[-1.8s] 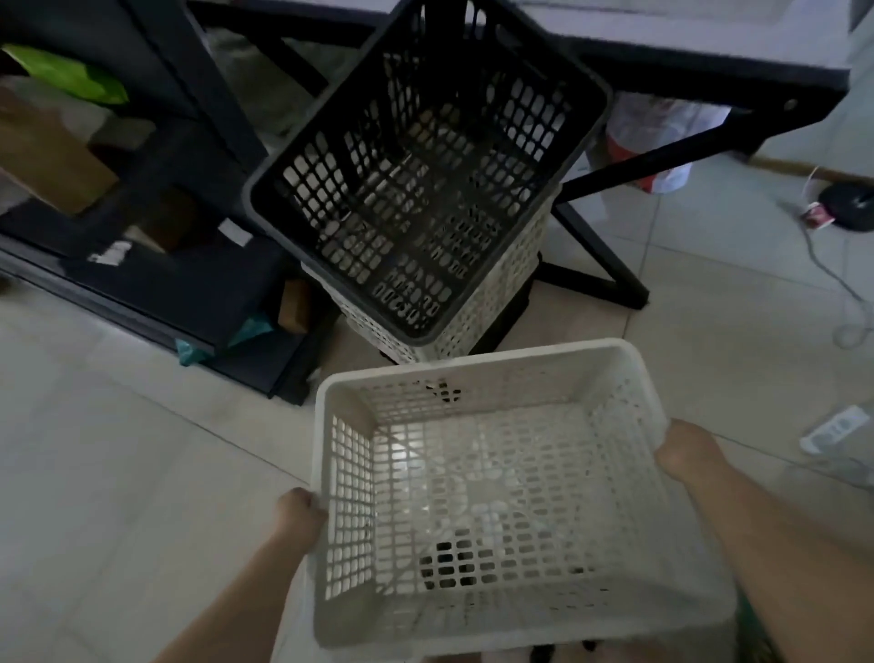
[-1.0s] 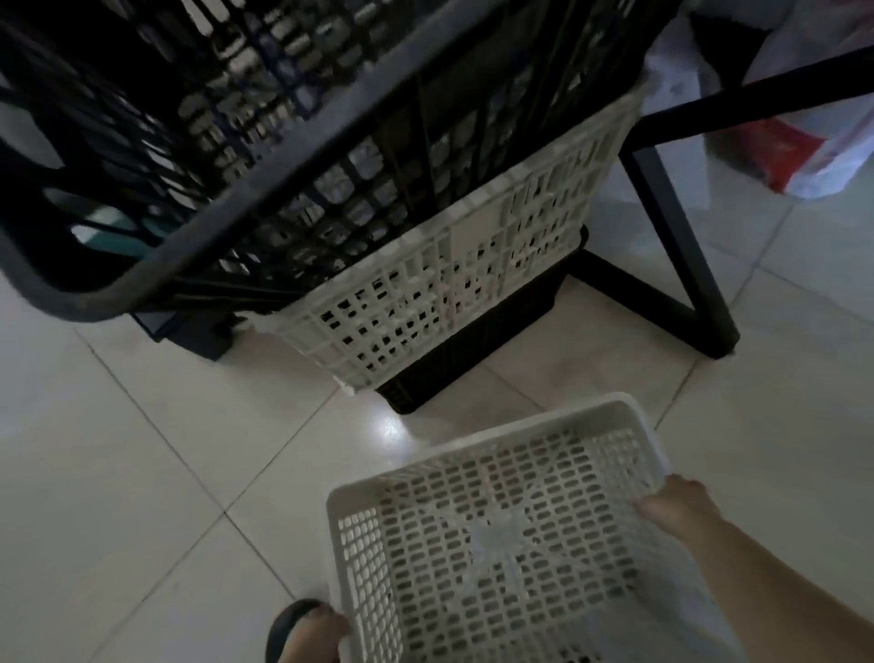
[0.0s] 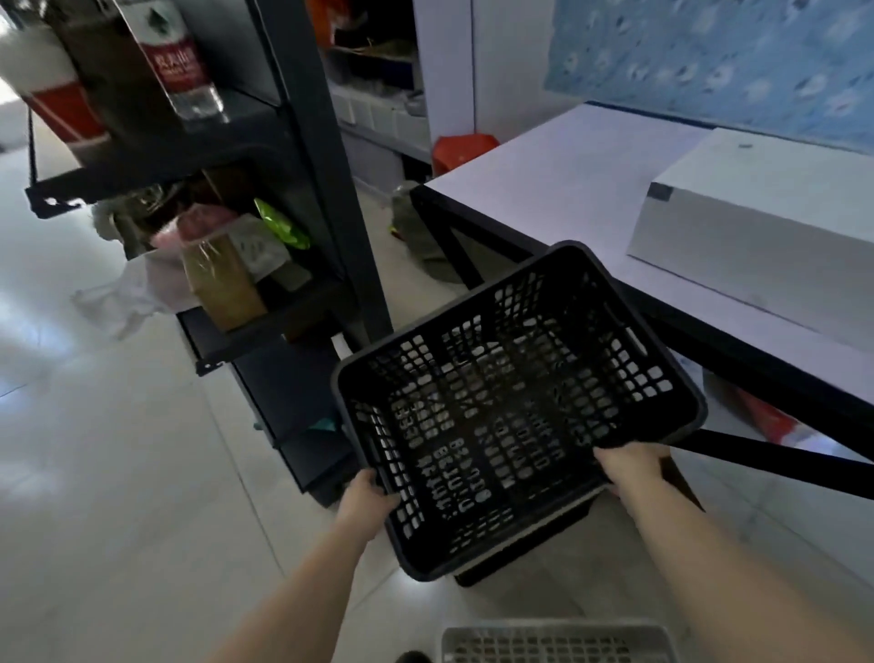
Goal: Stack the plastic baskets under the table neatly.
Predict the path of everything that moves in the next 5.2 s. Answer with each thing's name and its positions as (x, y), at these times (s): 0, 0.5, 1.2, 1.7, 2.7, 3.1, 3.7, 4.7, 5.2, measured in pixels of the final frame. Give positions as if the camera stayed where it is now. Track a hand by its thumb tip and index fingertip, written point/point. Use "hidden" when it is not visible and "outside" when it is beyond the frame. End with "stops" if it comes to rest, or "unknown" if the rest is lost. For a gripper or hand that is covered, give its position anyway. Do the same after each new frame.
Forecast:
white plastic basket with oval holes: (557, 645) (557, 645) (557, 645) (557, 645) (557, 645) (557, 645) (557, 645) outside outside
black plastic basket: (505, 410) (507, 391) (506, 391) (509, 399) (495, 381) (492, 380) (435, 388) stops
left hand: (403, 496)/(384, 480) (386, 466)/(371, 452) (371, 407)/(360, 395) (388, 433)/(378, 420) (380, 421)/(365, 418) (376, 420)/(360, 415) (408, 617)/(404, 608) outside outside
right hand: (594, 447)/(627, 448) (607, 434)/(620, 437) (600, 401)/(603, 393) (610, 407)/(612, 400) (607, 410)/(602, 413) (604, 412)/(598, 426) (605, 643)/(606, 652) outside outside

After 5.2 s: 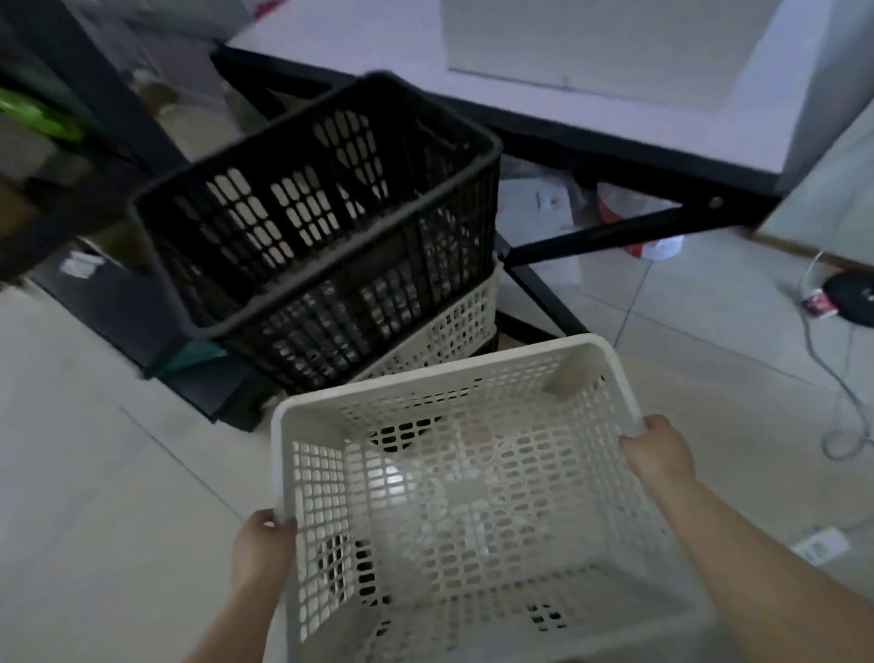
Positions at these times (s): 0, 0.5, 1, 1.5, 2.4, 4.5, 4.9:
white plastic basket with oval holes: (471, 506) outside hidden hidden outside outside (290, 36)
black plastic basket: (328, 232) (328, 232) (328, 232) (328, 232) hidden (416, 249) (422, 260)
white lattice plastic basket: (437, 335) hidden hidden hidden hidden (432, 339) (433, 354)
black plastic crate: hidden hidden hidden hidden hidden (457, 335) (455, 356)
left hand: (288, 523)/(280, 524) (79, 626)/(84, 656) outside unknown
right hand: (618, 439)/(636, 431) (676, 374)/(678, 363) (622, 90)/(647, 129) outside outside (485, 167)/(470, 143) (494, 184)/(485, 157)

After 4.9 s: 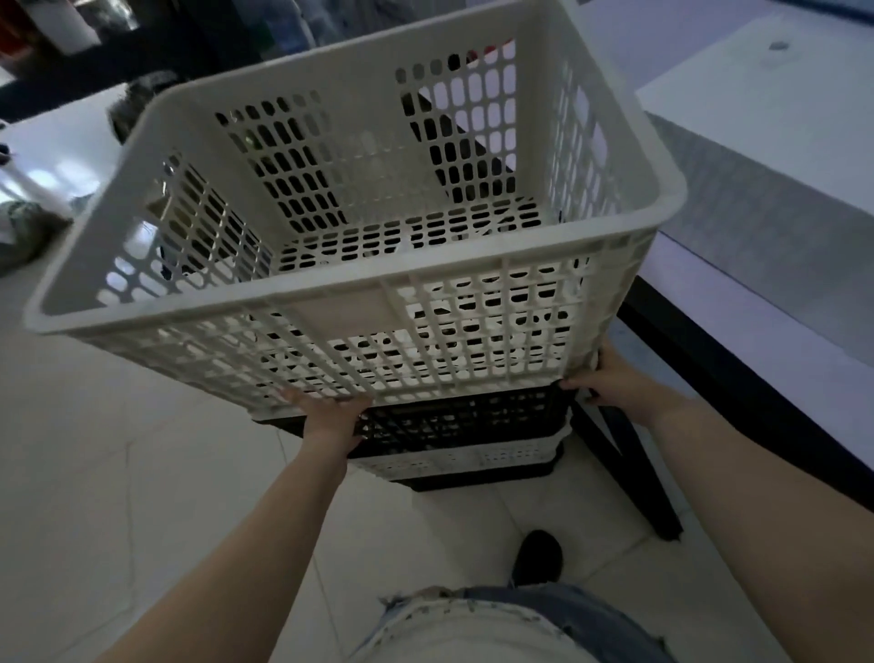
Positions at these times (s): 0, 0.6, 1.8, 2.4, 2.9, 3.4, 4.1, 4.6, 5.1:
white plastic basket with oval holes: (389, 239) (400, 276) (423, 302) (445, 315) (442, 345) (483, 341) (445, 349) (525, 307) (550, 277)
black plastic basket: (457, 418) (430, 462) (559, 467) (546, 464) (526, 510) (538, 527) (532, 522) (581, 486) (599, 470)
white lattice plastic basket: (464, 458) (415, 522) (578, 532) (591, 522) (570, 580) (583, 610) (638, 588) (661, 556) (630, 542)
black plastic crate: (478, 477) (418, 548) (589, 562) (605, 549) (582, 612) (595, 643) (677, 615) (683, 591) (641, 577)
right hand: (555, 382)/(570, 336) (528, 476)/(568, 427) (615, 358)/(643, 298) (606, 376)/(612, 318) (600, 453)/(631, 385) (628, 481)/(664, 412) (632, 471)/(663, 396) (683, 440)/(702, 374) (685, 399)/(718, 346)

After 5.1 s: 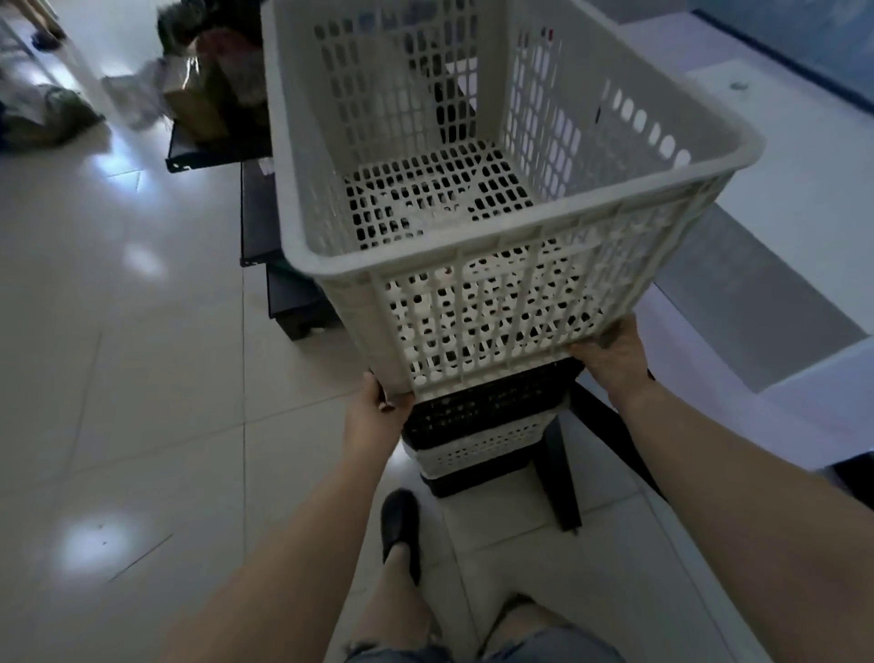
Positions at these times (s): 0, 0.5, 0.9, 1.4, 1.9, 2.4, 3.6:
white plastic basket with oval holes: (471, 212) (393, 172) (382, 154) (395, 147) (377, 128) (401, 160) (439, 189)
black plastic basket: (489, 406) (308, 373) (287, 309) (298, 284) (281, 263) (298, 267) (327, 271)
white lattice plastic basket: (481, 446) (288, 408) (267, 365) (269, 306) (249, 278) (266, 273) (297, 281)
black plastic crate: (481, 473) (280, 433) (258, 396) (255, 320) (230, 288) (249, 283) (280, 287)
left hand: (407, 389)/(392, 378) (361, 314)/(338, 223) (356, 301)/(357, 225) (342, 208)/(335, 196) (313, 204)/(333, 184) (309, 188)/(324, 186) (312, 236)/(315, 221)
right hand: (560, 344)/(603, 314) (306, 298)/(448, 258) (354, 293)/(481, 263) (376, 305)/(473, 302) (356, 307)/(427, 310) (343, 325)/(383, 402) (351, 312)/(353, 307)

